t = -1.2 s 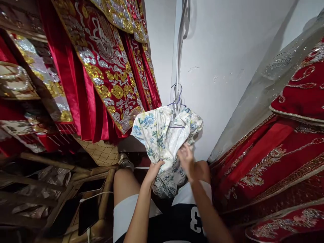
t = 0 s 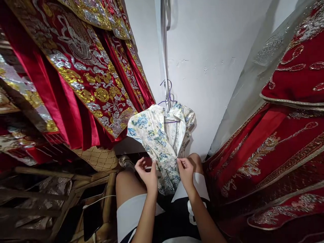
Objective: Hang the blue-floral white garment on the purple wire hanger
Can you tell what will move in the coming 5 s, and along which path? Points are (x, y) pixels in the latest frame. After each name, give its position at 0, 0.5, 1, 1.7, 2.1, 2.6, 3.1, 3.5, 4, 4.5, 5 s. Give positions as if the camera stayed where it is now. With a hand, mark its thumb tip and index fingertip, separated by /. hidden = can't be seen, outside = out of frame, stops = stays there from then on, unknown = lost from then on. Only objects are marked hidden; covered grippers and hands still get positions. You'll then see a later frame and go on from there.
blue-floral white garment: (163, 143) (176, 140) (169, 143) (173, 139) (165, 136) (171, 154) (174, 173) (167, 157) (169, 144) (167, 145) (163, 150)
purple wire hanger: (169, 108) (169, 108) (169, 108) (169, 108) (169, 108) (169, 108) (169, 108) (169, 108) (169, 108) (176, 110) (178, 111)
left hand: (156, 161)/(148, 158) (171, 166)/(171, 171) (177, 175)/(177, 179) (172, 108)/(171, 113) (128, 115)/(130, 121) (153, 134)/(153, 139) (170, 154)/(172, 157) (142, 152)/(145, 149) (139, 127)/(144, 127) (130, 131)/(135, 131) (146, 113)/(154, 104)
right hand: (178, 160)/(176, 163) (174, 160)/(175, 165) (176, 111)/(177, 114) (178, 121)/(178, 124) (177, 140)/(179, 143) (175, 157)/(175, 156) (175, 162)/(172, 157) (174, 121)/(173, 122) (189, 121)/(191, 124) (185, 124)/(187, 128) (181, 132)/(180, 133)

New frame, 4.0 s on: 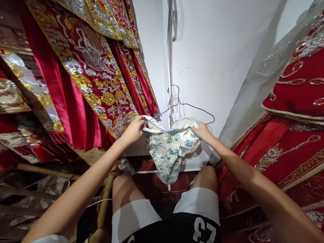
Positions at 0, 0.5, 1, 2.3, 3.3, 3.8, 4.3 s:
blue-floral white garment: (170, 148) (168, 149) (163, 154) (177, 148) hidden hidden (169, 148)
purple wire hanger: (179, 113) (176, 115) (177, 117) (171, 112) hidden hidden (173, 116)
left hand: (141, 130)/(146, 130) (132, 134)/(137, 133) (148, 117)/(156, 108) (143, 123)/(144, 122) unknown
right hand: (190, 126)/(192, 130) (186, 129)/(188, 133) (182, 137)/(181, 138) (209, 114)/(200, 116) (220, 174)/(186, 147) (210, 160)/(189, 152) (182, 157)/(176, 166)

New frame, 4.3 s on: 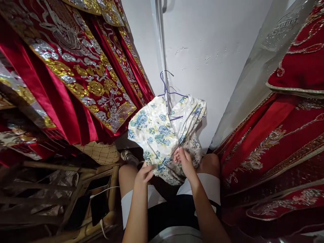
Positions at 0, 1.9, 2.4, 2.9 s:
blue-floral white garment: (167, 138) (160, 129) (168, 152) (166, 167)
left hand: (160, 155)/(158, 147) (117, 111)/(118, 113) (150, 142)/(151, 145) (163, 144)/(172, 140)
right hand: (180, 146)/(175, 155) (169, 140)/(168, 147) (174, 145)/(173, 152) (165, 150)/(166, 151)

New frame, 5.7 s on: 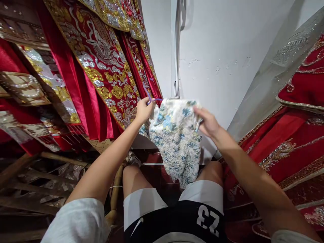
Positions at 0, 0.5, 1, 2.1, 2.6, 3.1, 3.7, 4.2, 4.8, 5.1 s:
blue-floral white garment: (177, 138) (142, 169) (171, 142) (171, 139) (169, 139) (182, 137) (183, 138) (173, 135) (178, 169) (181, 153)
purple wire hanger: (154, 99) (147, 125) (188, 108) (178, 109) stops
left hand: (155, 98)/(154, 105) (158, 102)/(169, 113) (157, 110)/(165, 117) (165, 151)/(160, 143) (164, 153)/(154, 145) (179, 163)/(179, 167) (179, 114)/(181, 114) unknown
right hand: (192, 102)/(177, 103) (173, 142)/(170, 119) (207, 124)/(211, 117) (176, 151)/(175, 157) (177, 153)/(178, 158) (180, 137)/(181, 141) (182, 114)/(181, 120) (185, 147)/(184, 153) (178, 149)/(172, 152) (185, 127)/(183, 124)

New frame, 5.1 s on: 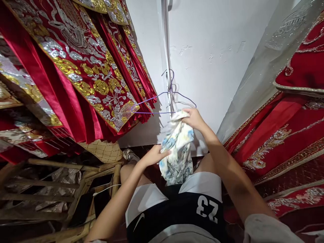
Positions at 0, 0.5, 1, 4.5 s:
blue-floral white garment: (177, 148) (171, 146) (172, 137) (166, 138)
purple wire hanger: (167, 103) (167, 103) (182, 101) (168, 103)
left hand: (172, 150)/(171, 152) (149, 143)/(143, 146) (142, 125)/(141, 127) (163, 162)/(165, 152)
right hand: (180, 122)/(178, 119) (190, 117)/(192, 118) (193, 120)/(194, 121) (173, 154)/(176, 163)

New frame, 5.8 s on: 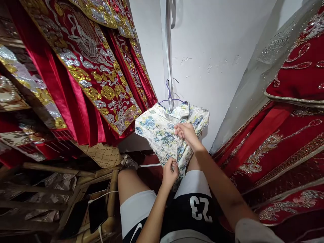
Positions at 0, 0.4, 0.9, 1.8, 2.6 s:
blue-floral white garment: (171, 136) (174, 137) (172, 135) (179, 155) (167, 149)
left hand: (178, 165)/(178, 166) (172, 143)/(176, 140) (135, 101)/(137, 104) (167, 148)/(169, 151) (140, 140)/(138, 145)
right hand: (175, 123)/(176, 130) (174, 115)/(175, 121) (174, 130)/(175, 135) (179, 144)/(172, 153) (181, 121)/(178, 122)

